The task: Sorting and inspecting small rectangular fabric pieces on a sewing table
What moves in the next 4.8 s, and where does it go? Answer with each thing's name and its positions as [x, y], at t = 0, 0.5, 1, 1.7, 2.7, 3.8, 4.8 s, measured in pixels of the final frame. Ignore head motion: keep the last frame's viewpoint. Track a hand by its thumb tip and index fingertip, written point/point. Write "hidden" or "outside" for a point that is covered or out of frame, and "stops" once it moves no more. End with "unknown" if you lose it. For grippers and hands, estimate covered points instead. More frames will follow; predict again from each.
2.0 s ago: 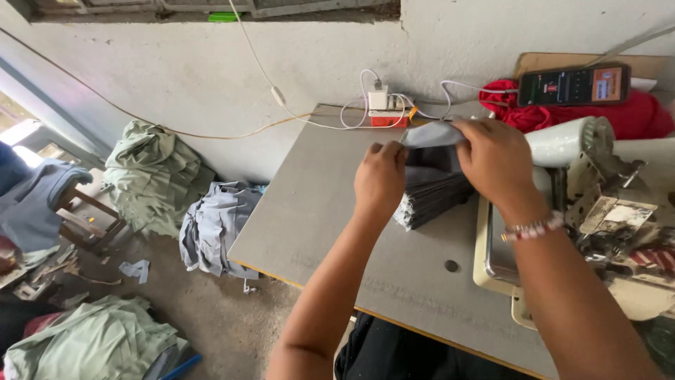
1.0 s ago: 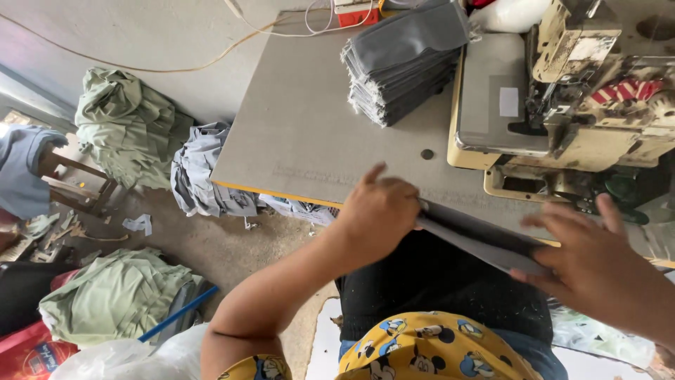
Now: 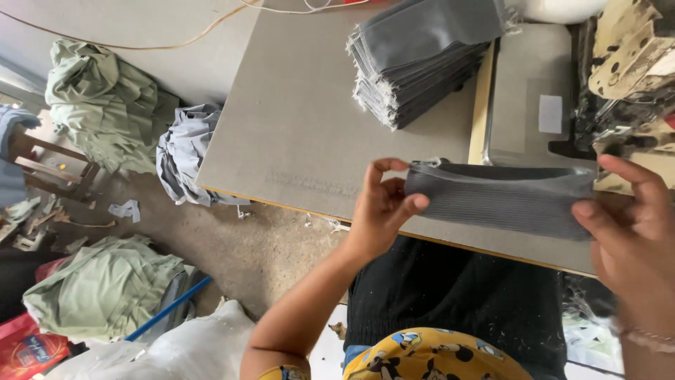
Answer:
gray ribbed fabric piece: [498, 197] [498, 209] [502, 217] [489, 210] [450, 200] [411, 196] [394, 184]
left hand: [424, 200]/[405, 173] [416, 200]/[427, 197] [450, 233]/[433, 198] [406, 216]/[413, 211] [383, 214]/[375, 173] [375, 196]/[368, 195] [363, 198]/[361, 193]
right hand: [581, 202]/[602, 162] [565, 215]/[561, 201] [559, 222]/[593, 189] [565, 214]/[558, 222] [522, 207]/[519, 198] [412, 216]/[407, 199] [418, 226]/[430, 190]

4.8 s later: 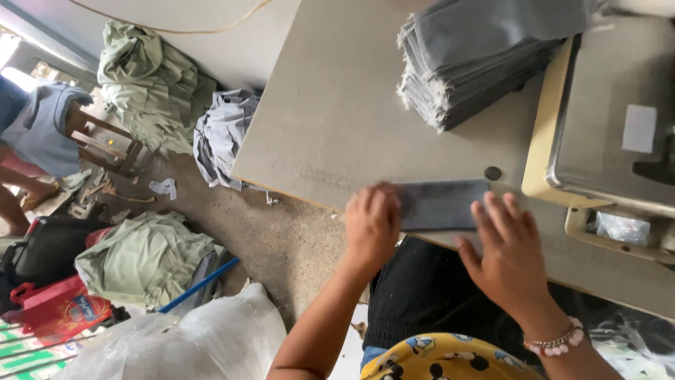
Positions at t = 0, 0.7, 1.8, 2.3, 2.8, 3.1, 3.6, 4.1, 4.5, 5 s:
gray ribbed fabric piece: [500, 28] [499, 6] [487, 165] [471, 231] [478, 318] [479, 266] [504, 246] [519, 231] [520, 290] [457, 232]
left hand: [398, 205]/[397, 199] [456, 54]/[462, 58] [479, 127]/[481, 125] [457, 215]/[456, 225] [409, 320]/[436, 285] [409, 251]/[411, 258] [443, 251]/[442, 235] [424, 208]/[415, 213] [424, 236]/[448, 193] [386, 219]/[383, 205]
right hand: [456, 240]/[474, 203] [479, 229]/[481, 210] [478, 138]/[486, 134] [507, 224]/[496, 191] [520, 354]/[491, 289] [531, 294]/[534, 292] [560, 289]/[545, 280] [595, 251]/[626, 232] [644, 296]/[610, 323] [516, 243]/[513, 226]

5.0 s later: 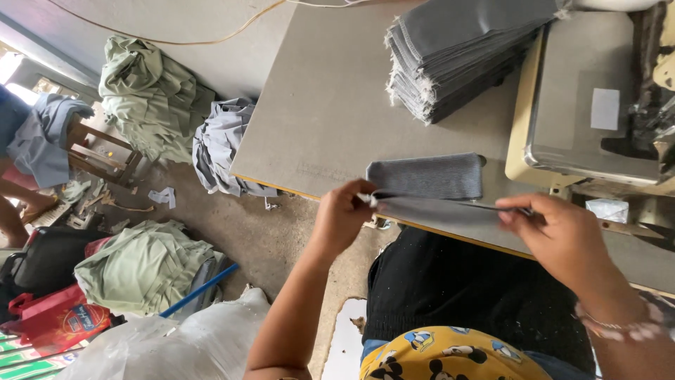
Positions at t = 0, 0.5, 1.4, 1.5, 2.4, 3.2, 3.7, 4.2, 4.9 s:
gray ribbed fabric piece: [448, 215] [429, 177] stops
gray ribbed fabric piece: [477, 25] [477, 25] [477, 25] [477, 25] [490, 10] [501, 93] [551, 328] [500, 242] [564, 196]
left hand: [381, 206]/[378, 194] [374, 182]/[381, 162] [526, 171]/[550, 165] [539, 169]/[559, 163] [471, 22]/[457, 34] [460, 107]/[469, 86] [425, 290]/[407, 281] [431, 221]/[426, 226] [455, 173]/[422, 152]
right hand: [504, 224]/[500, 207] [478, 223]/[472, 198] [469, 227]/[468, 214] [474, 227]/[472, 214] [551, 56]/[552, 53] [569, 96]/[548, 50] outside/[636, 335] [556, 277]/[570, 281] [643, 219]/outside

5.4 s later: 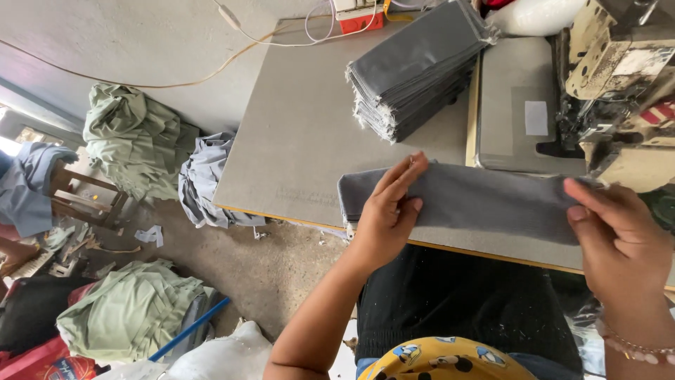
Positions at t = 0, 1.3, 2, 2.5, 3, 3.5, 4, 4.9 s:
gray ribbed fabric piece: [494, 204] [396, 185] stops
gray ribbed fabric piece: [416, 50] [416, 50] [429, 21] [468, 114] [474, 230] [458, 246] [470, 273] [472, 210]
left hand: [412, 201]/[426, 163] [401, 85]/[409, 82] [425, 39]/[411, 36] [431, 138]/[432, 127] [379, 213]/[385, 227] [389, 220]/[381, 231] [409, 207]/[407, 219] [390, 208]/[381, 151]
right hand: [574, 208]/[574, 183] [445, 220]/[441, 204] [435, 42]/[438, 19] [497, 91]/[500, 65] [533, 269]/[542, 252] [507, 292]/[521, 285] [521, 325]/[528, 323] [546, 211]/[545, 183]

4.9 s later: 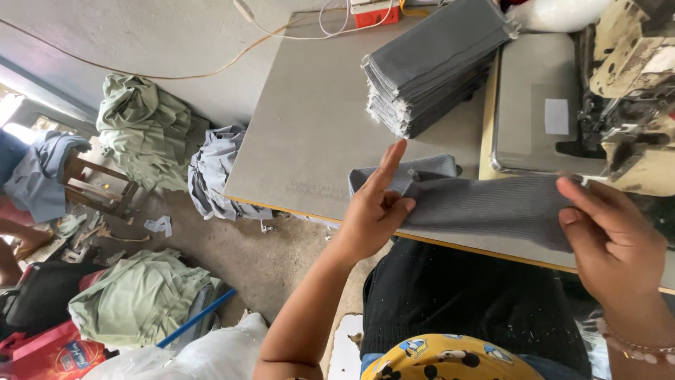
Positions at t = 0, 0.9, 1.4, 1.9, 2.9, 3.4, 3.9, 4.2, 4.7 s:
gray ribbed fabric piece: [490, 208] [431, 206] [405, 184] stops
gray ribbed fabric piece: [439, 45] [439, 45] [439, 45] [444, 41] [478, 257] [505, 262] [511, 286] [483, 285] [494, 227]
left hand: [406, 204]/[399, 145] [364, 205]/[370, 191] [359, 199]/[365, 181] [440, 64]/[424, 71] [496, 214]/[490, 220] [478, 242]/[480, 238] [468, 299]/[468, 306] [432, 264]/[424, 249] [515, 173]/[501, 123]
right hand: [569, 212]/[569, 183] [504, 216]/[487, 204] [468, 208]/[457, 196] [468, 217]/[464, 209] [504, 254]/[498, 245] [538, 268]/[525, 237] [544, 264]/[539, 260] [517, 340]/[537, 342] [480, 303]/[490, 319]

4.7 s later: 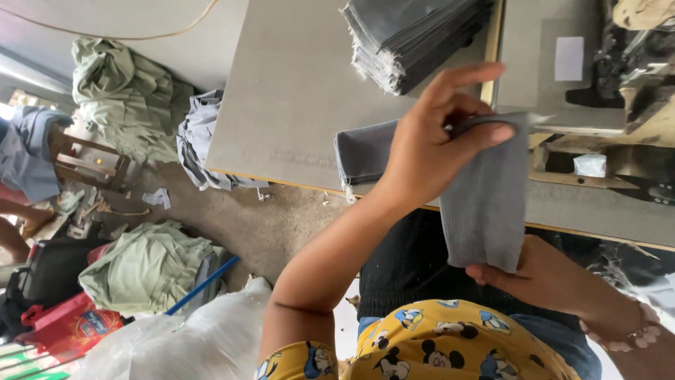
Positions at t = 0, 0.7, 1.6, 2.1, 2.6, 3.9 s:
gray ribbed fabric piece: [485, 192] [527, 175] [528, 221] [514, 226] [482, 205] [395, 139]
left hand: [508, 132]/[494, 72] [550, 120]/[567, 71] [528, 238]/[503, 216] [570, 178]/[590, 170] [502, 135]/[494, 153] [329, 160]/[322, 154]
right hand: [470, 269]/[481, 284] [469, 263]/[460, 272] [498, 268]/[526, 232] [486, 275]/[492, 274] [456, 256]/[462, 249] [476, 149]/[458, 150]

